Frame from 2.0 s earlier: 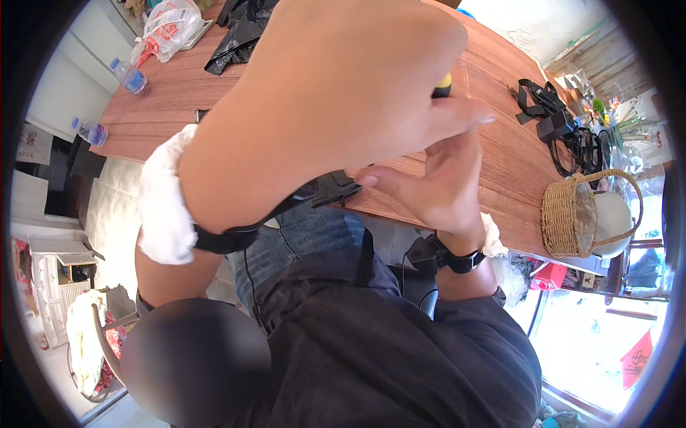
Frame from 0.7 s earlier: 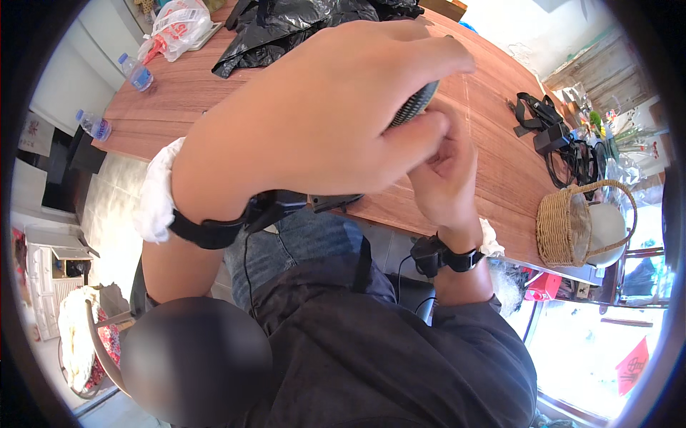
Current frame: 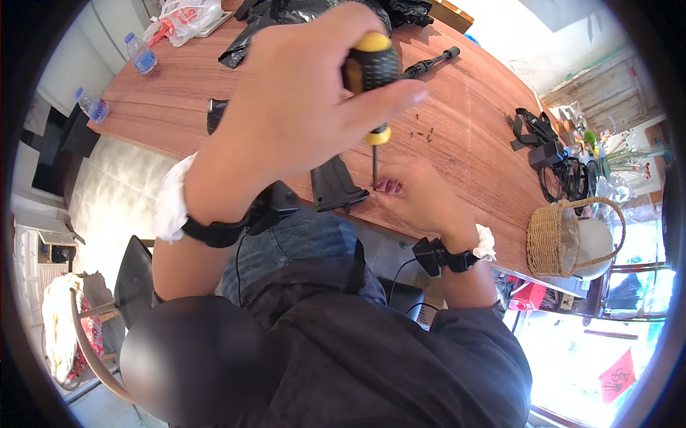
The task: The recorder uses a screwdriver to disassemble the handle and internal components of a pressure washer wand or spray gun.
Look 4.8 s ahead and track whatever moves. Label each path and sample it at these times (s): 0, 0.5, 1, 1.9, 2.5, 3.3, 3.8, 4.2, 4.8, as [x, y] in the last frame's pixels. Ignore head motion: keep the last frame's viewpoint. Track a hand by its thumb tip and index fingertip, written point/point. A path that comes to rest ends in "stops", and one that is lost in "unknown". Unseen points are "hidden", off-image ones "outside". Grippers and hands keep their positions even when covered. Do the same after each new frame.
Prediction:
yellow and black screwdriver: [374, 96] [237, 127] [285, 143] [279, 141] stops
black pressure washer spray gun: [332, 177] [332, 177] [332, 177] [308, 137] [293, 147] [300, 142] [336, 143] [362, 139] [362, 141]
black plastic handle cover: [332, 177] [332, 177] [332, 177] [309, 151] [295, 158] [300, 157] [329, 160] [360, 148] [358, 149]
small black screw: [374, 192] [399, 156] [415, 132] hidden hidden hidden [409, 116] stops
left hand: [409, 93]/[390, 50] [228, 134]/[203, 118] [285, 177]/[278, 159] [342, 206]/[323, 179] [337, 198]/[307, 157] [324, 189]/[310, 163] [333, 209]/[313, 185] [345, 212]/[374, 168] [338, 213]/[378, 181]
right hand: [381, 195]/[379, 187] [388, 187]/[386, 181] [422, 136]/[426, 133] [344, 210]/[320, 186] [334, 201]/[318, 177] [331, 194]/[318, 154] [338, 208]/[353, 167] [377, 202]/[393, 155] [371, 207]/[380, 157]

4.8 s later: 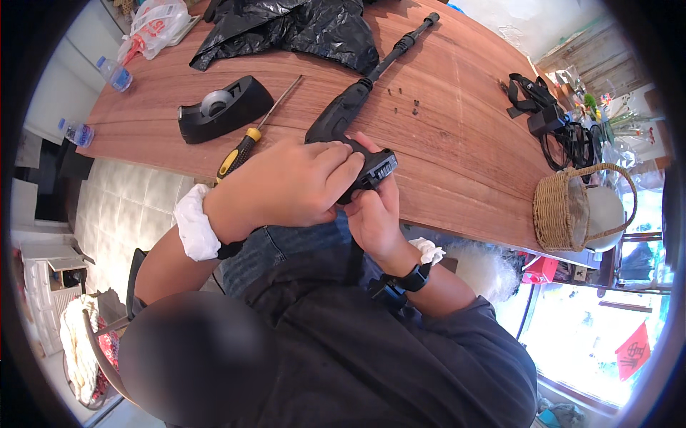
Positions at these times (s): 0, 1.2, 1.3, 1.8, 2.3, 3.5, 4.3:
black pressure washer spray gun: [330, 124] [315, 113] [315, 112] [321, 110] [331, 111] [335, 131] [316, 128]
black plastic handle cover: [327, 133] [312, 120] [312, 118] [320, 113] [325, 150] [236, 66] [184, 108]
left hand: [318, 204]/[355, 164] [311, 206]/[331, 167] [311, 206]/[332, 169] [318, 199]/[332, 159] [306, 178]/[336, 136] [249, 85]/[257, 79] [150, 130]/[155, 136]
right hand: [354, 193]/[359, 138] [334, 201]/[334, 152] [333, 202]/[330, 158] [333, 200]/[339, 147] [338, 189]/[354, 131] [372, 194]/[405, 146] [412, 207]/[397, 162]

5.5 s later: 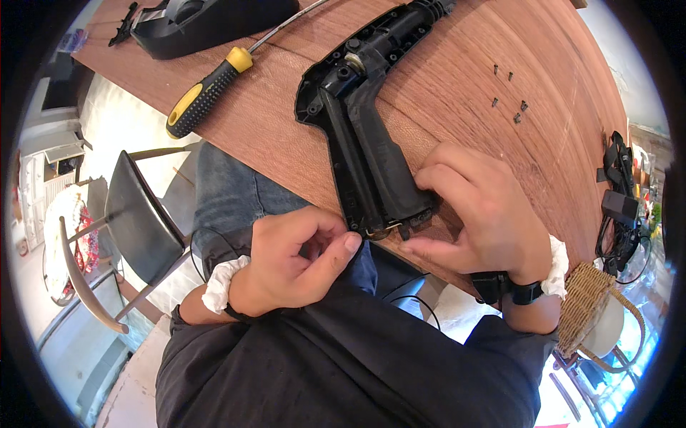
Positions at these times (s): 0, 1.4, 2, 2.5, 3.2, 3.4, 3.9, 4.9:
black pressure washer spray gun: [343, 83] [340, 79] [345, 74] [338, 75] [331, 73] [332, 73] [340, 86] [343, 80]
left hand: [355, 242]/[337, 238] [375, 238]/[353, 233] [375, 239]/[352, 233] [371, 244]/[351, 235] [358, 242]/[355, 228] [345, 240]/[355, 229] [355, 235]/[357, 236] [305, 187]/[264, 156]
right hand: [420, 240]/[428, 188] [412, 222]/[414, 187] [413, 223]/[423, 175] [414, 224]/[429, 164] [415, 232]/[441, 140] [411, 236]/[441, 142] [406, 247]/[463, 134] [282, 179]/[315, 59]

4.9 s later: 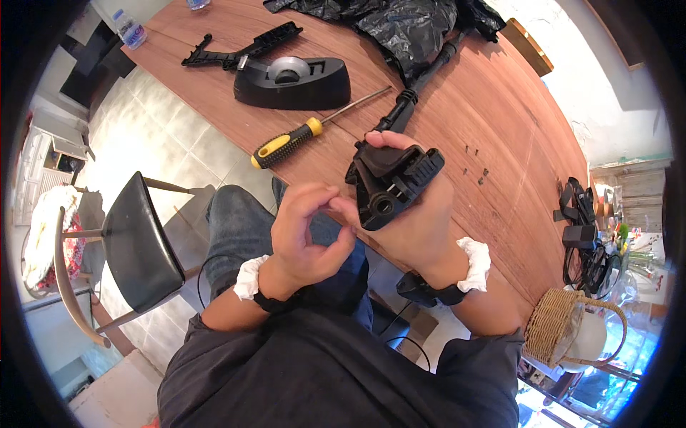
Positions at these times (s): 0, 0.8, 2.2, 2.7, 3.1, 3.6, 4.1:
black pressure washer spray gun: [375, 155] [381, 159] [450, 212] [448, 213] [446, 214] [443, 217] [433, 211]
left hand: [348, 220]/[336, 192] [338, 229]/[331, 203] [425, 204]/[438, 199] [425, 206]/[442, 197] [432, 203]/[444, 196] [432, 210]/[444, 204] [413, 194]/[439, 193]
right hand: [343, 208]/[374, 141] [360, 206]/[389, 155] [460, 292]/[503, 235] [458, 320]/[495, 255] [456, 322]/[504, 254] [454, 321]/[504, 246] [448, 308]/[484, 236]

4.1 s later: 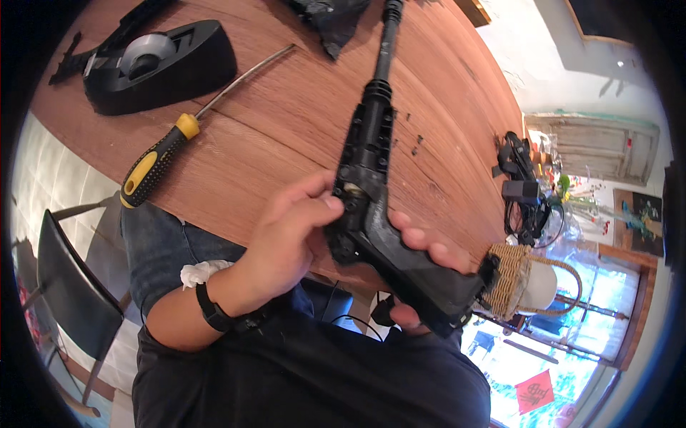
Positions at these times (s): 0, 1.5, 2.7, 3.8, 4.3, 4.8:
black pressure washer spray gun: [361, 209] [299, 216] [287, 148] [287, 148] [287, 148] [312, 144]
left hand: [334, 199]/[367, 183] [168, 224]/[144, 189] [96, 236]/[94, 228] [87, 364]/[87, 361] [105, 277]/[103, 273] [269, 152]/[234, 128]
right hand: [399, 331]/[435, 249] [292, 292]/[320, 209] [415, 222]/[421, 218] [457, 427]/[457, 415] [393, 416]/[393, 401] [374, 425]/[373, 417]

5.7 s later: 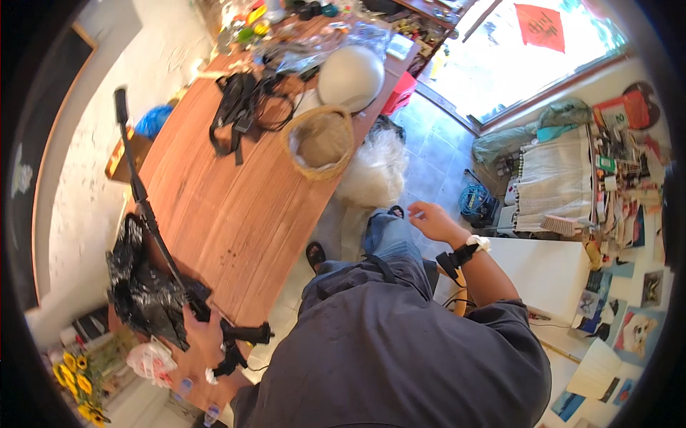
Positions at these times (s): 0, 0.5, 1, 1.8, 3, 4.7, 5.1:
black pressure washer spray gun: [200, 310] [476, 139] [517, 94] [489, 27] [497, 17] [463, 26] [461, 31]
glass door with red decoration: [520, 43] [520, 43] [520, 43] [520, 43] [535, 30] [531, 27] [543, 44]
left hand: [212, 309]/[196, 298] [427, 158]/[426, 140] [503, 107]/[490, 96] [469, 36]/[470, 44] [482, 27]/[483, 31] [446, 37]/[449, 43] [445, 40]/[446, 46]
right hand: [411, 220]/[410, 210] [460, 157]/[444, 153] [502, 95]/[496, 98] [493, 14]/[504, 8] outside [498, 6]/[502, 7] [526, 38]/[528, 40]

